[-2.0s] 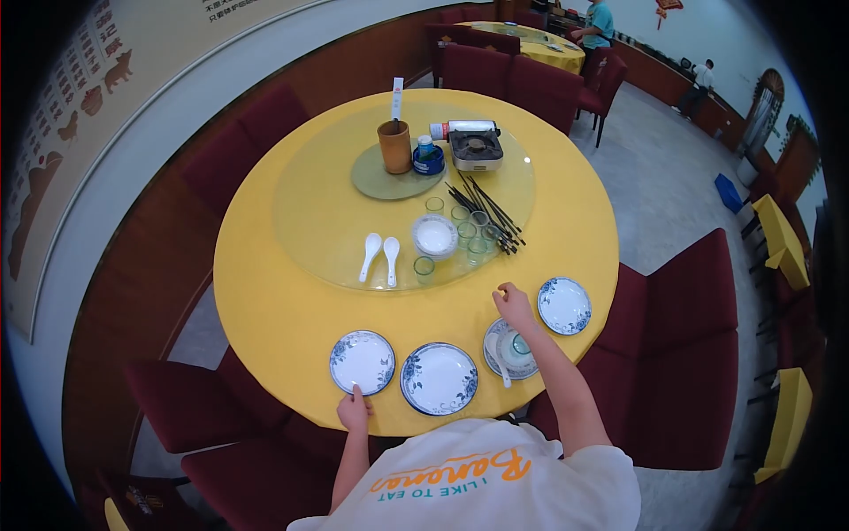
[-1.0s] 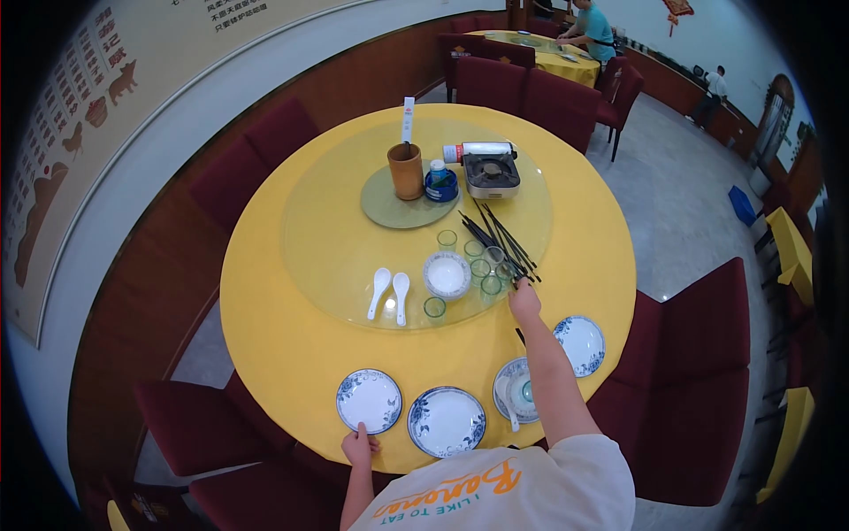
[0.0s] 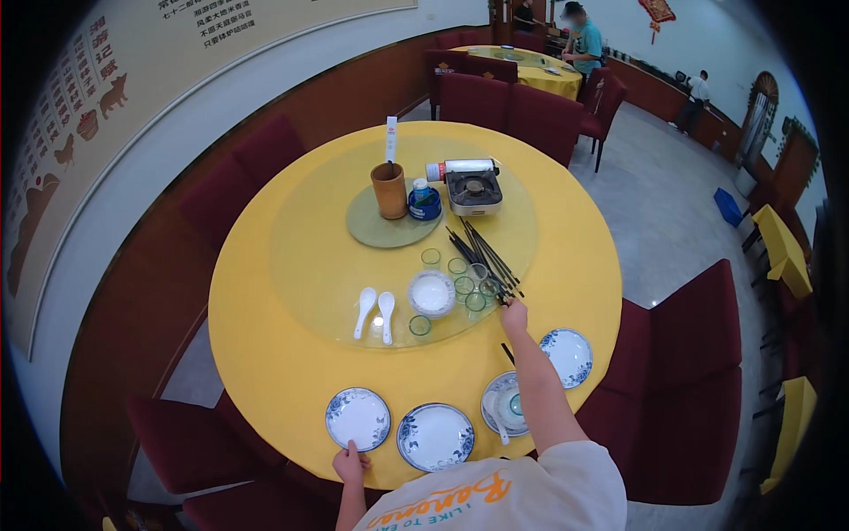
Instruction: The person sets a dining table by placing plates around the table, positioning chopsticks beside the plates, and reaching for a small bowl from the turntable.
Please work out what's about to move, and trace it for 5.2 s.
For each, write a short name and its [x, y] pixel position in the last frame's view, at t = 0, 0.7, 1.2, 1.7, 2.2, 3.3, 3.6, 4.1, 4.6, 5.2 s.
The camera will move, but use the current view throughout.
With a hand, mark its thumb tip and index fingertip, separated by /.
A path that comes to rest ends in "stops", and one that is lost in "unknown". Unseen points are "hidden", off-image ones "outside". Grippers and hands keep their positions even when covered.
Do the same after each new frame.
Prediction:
pair of black chopsticks: hidden hidden [490, 269] [492, 259] [502, 255] [485, 387] [455, 416] [446, 406] [448, 412] [449, 415]
right hand: [503, 306]/[508, 303] [508, 305]/[513, 303] [507, 301]/[512, 302] [514, 281]/[517, 281] [526, 260]/[529, 257] [505, 409]/[506, 403] [473, 453]/[464, 443] [463, 471]/[451, 465] [460, 476]/[451, 469] [451, 473]/[447, 449]

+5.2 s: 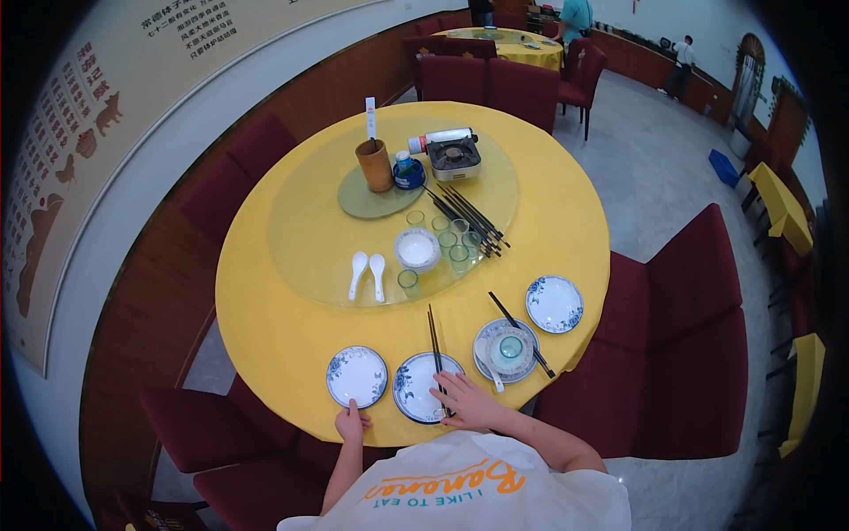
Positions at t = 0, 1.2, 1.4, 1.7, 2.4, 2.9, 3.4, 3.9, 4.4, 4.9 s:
pair of black chopsticks: [438, 358] [436, 360] [436, 360] [439, 359] [437, 362] [436, 361] [405, 356] [408, 356] stops
left hand: [351, 399]/[361, 415] [409, 396]/[405, 405] [437, 398]/[427, 402] [450, 395]/[435, 402] [448, 398]/[438, 407] [444, 398]/[433, 406] [416, 391]/[408, 400] [425, 389]/[408, 400] [425, 389]/[411, 399] [414, 399]/[403, 405]
right hand: [444, 418]/[437, 392] [445, 416]/[445, 383] [448, 419]/[451, 384] [448, 426]/[453, 391] [457, 420]/[452, 396] [457, 418]/[450, 395] [449, 387]/[459, 360] [449, 378]/[461, 366] stops

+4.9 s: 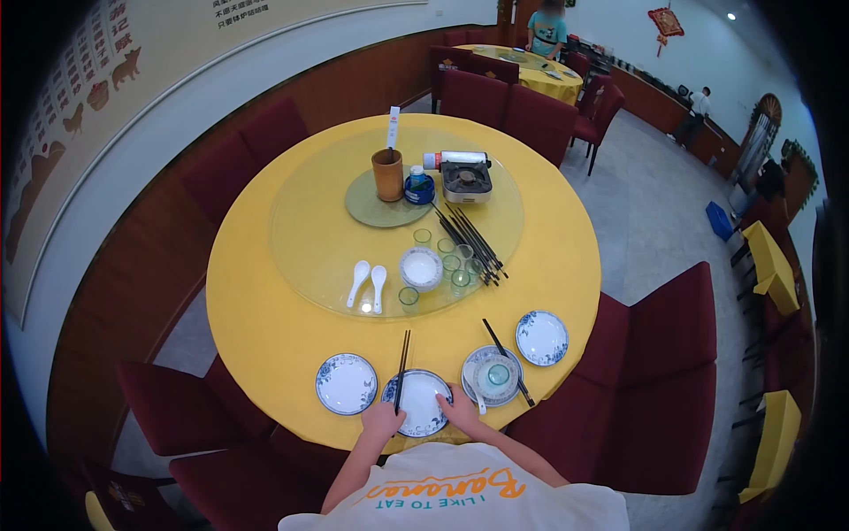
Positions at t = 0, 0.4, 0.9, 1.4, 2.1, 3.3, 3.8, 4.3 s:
left hand: [402, 412]/[391, 417] [398, 417]/[386, 423] [395, 416]/[382, 422] [396, 418]/[385, 425] [374, 409]/[367, 420] [378, 405]/[381, 422] stops

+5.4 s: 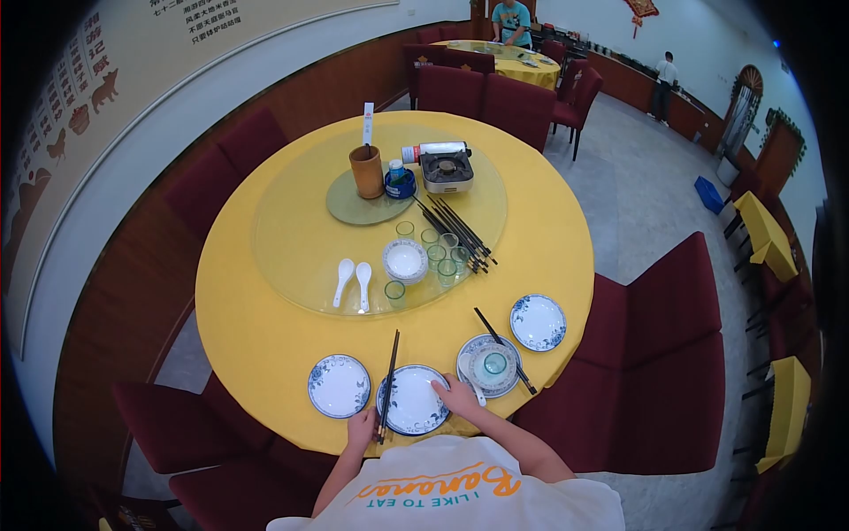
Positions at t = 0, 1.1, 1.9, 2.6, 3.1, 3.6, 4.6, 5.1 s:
pair of black chopsticks: [389, 385] [389, 385] [380, 378] [388, 370] [396, 363] stops
left hand: [374, 407]/[378, 423] [373, 406]/[377, 423] [366, 407]/[370, 407] unknown

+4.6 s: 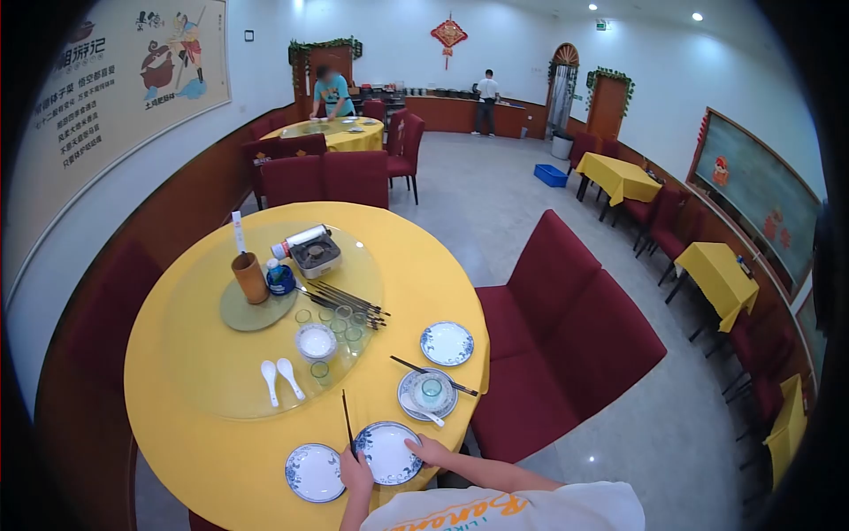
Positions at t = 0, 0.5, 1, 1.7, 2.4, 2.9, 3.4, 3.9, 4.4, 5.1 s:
right hand: [404, 441]/[414, 443] [410, 444]/[417, 445] [411, 444]/[417, 448] [411, 446]/[418, 448] [410, 446]/[420, 446] [556, 464]/[478, 442] [631, 421]/[572, 449] [629, 400]/[570, 444] [594, 487]/[556, 527] [610, 433]/[564, 470]

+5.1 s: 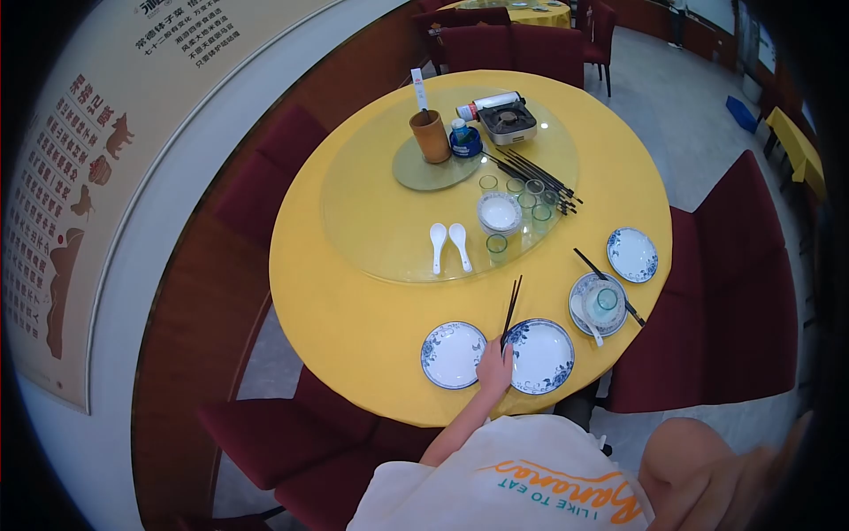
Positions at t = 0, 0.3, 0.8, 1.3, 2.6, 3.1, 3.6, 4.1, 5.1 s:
pair of black chopsticks: [509, 316] [510, 316] [509, 315] [509, 317] [509, 317] [509, 316] [509, 317] [510, 318] [458, 324]
left hand: [509, 346]/[502, 338] [509, 346]/[501, 338] [509, 346]/[501, 338] [509, 346]/[500, 338] [510, 346]/[503, 338] [510, 346]/[503, 338] [508, 346]/[501, 338] [508, 346]/[503, 337] [453, 350]/[450, 347]

